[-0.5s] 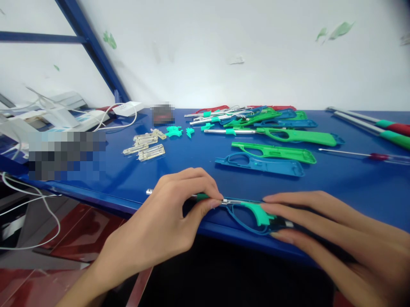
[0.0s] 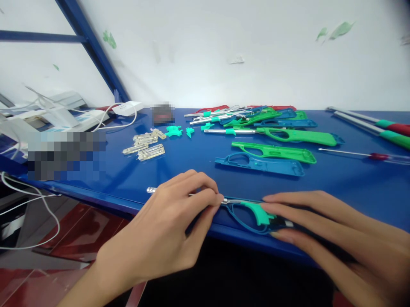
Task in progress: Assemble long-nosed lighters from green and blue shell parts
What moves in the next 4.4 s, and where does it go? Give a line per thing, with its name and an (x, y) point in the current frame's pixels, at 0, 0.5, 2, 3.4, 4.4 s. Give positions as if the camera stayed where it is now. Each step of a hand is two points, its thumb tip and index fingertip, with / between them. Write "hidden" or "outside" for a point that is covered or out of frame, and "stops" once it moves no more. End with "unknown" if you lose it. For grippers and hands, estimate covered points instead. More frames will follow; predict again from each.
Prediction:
blue lighter half-shell with metal nozzle and green trigger: (244, 211) (245, 211) (248, 209) (248, 211) (257, 214)
left hand: (212, 201)/(223, 211) (216, 202)/(231, 209) (229, 211)/(244, 207) (244, 223)/(245, 204) (251, 230)/(267, 215)
right hand: (287, 233)/(263, 212) (279, 229)/(260, 211) (279, 227)/(267, 206) (318, 239)/(281, 212) (318, 228)/(269, 213)

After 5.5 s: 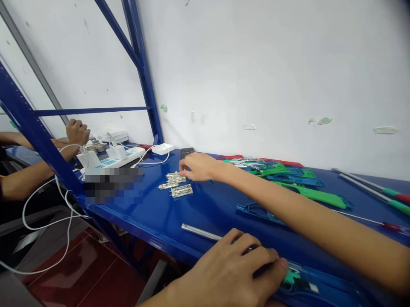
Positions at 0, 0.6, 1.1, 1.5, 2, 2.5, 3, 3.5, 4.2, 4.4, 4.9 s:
blue lighter half-shell with metal nozzle and green trigger: (263, 266) (263, 263) (263, 261) (262, 259) (265, 260) (268, 253) (277, 258) stops
clear fuel tank with white valve: (181, 188) hidden hidden hidden (208, 142) outside (385, 260) (357, 238) (326, 259) (316, 265) (311, 266)
small white plastic lever: hidden hidden hidden hidden (199, 155) (356, 248) (311, 246) (309, 252) (306, 261) (307, 268) (301, 262)
left hand: outside/(287, 265) (284, 282)/(281, 265) (291, 290)/(282, 267) (289, 283)/(282, 265) (289, 293)/(284, 262) (286, 271)/(294, 271) (332, 256)/(329, 260) (302, 234)/(304, 260) (312, 246)/(305, 291) (313, 249)/(291, 299) (301, 242)/(289, 288)
right hand: (179, 182)/(177, 171) (178, 178)/(177, 171) (173, 166)/(176, 159) unknown

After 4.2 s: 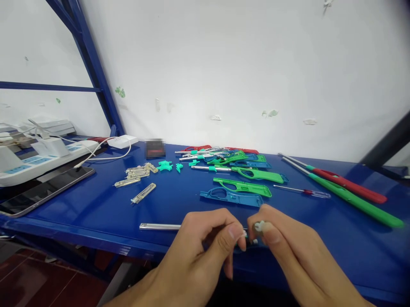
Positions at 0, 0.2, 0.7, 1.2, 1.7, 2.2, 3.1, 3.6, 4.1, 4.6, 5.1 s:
clear fuel tank with white valve: (260, 228) (254, 234) (250, 236) (247, 242) (241, 244) (241, 242) (274, 214) (275, 230) (271, 230) (270, 229) (268, 228)
small white plastic lever: (245, 233) (245, 238) (241, 235) (241, 241) (236, 243) (236, 240) (265, 215) (256, 230) (253, 229) stops
left hand: (249, 219)/(243, 258) (249, 222)/(232, 268) (242, 218)/(231, 259) (239, 223)/(225, 264) (232, 223)/(229, 266) (233, 228)/(217, 264) (239, 243)/(246, 232) (241, 246)/(244, 227) (241, 243)/(245, 227) (235, 243)/(242, 228) (234, 242)/(242, 231)
right hand: (268, 227)/(250, 251) (256, 244)/(240, 228) (248, 241)/(242, 255) (246, 245)/(244, 260) (246, 239)/(243, 262) (241, 243)/(242, 257) (270, 211)/(264, 216) (262, 232)/(255, 231) (260, 232)/(252, 230) (263, 231)/(248, 227) (262, 229)/(249, 230)

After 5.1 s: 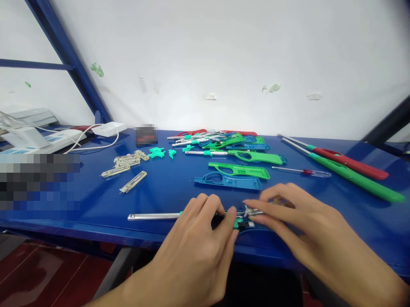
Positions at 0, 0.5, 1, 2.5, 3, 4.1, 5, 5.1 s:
left hand: (228, 227)/(237, 215) (228, 226)/(235, 220) (230, 225)/(235, 226) (225, 211)/(238, 207) (223, 210)/(235, 218) (227, 211)/(236, 219) stops

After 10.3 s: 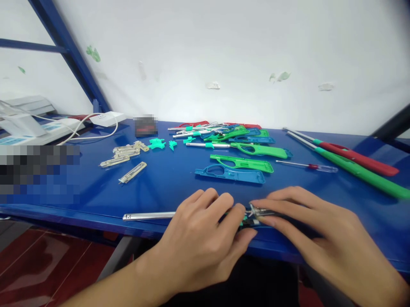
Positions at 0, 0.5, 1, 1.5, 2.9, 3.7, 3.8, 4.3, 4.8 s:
left hand: (252, 223)/(242, 217) (250, 222)/(240, 216) (251, 222)/(240, 218) (251, 221)/(241, 215) (249, 231)/(248, 216) (256, 235)/(242, 217) stops
right hand: (264, 213)/(251, 209) (267, 211)/(251, 212) (267, 213)/(246, 211) (273, 222)/(251, 214) (278, 233)/(250, 212) (274, 229)/(255, 215) (273, 230)/(255, 217) (273, 230)/(257, 217) (273, 230)/(259, 220)

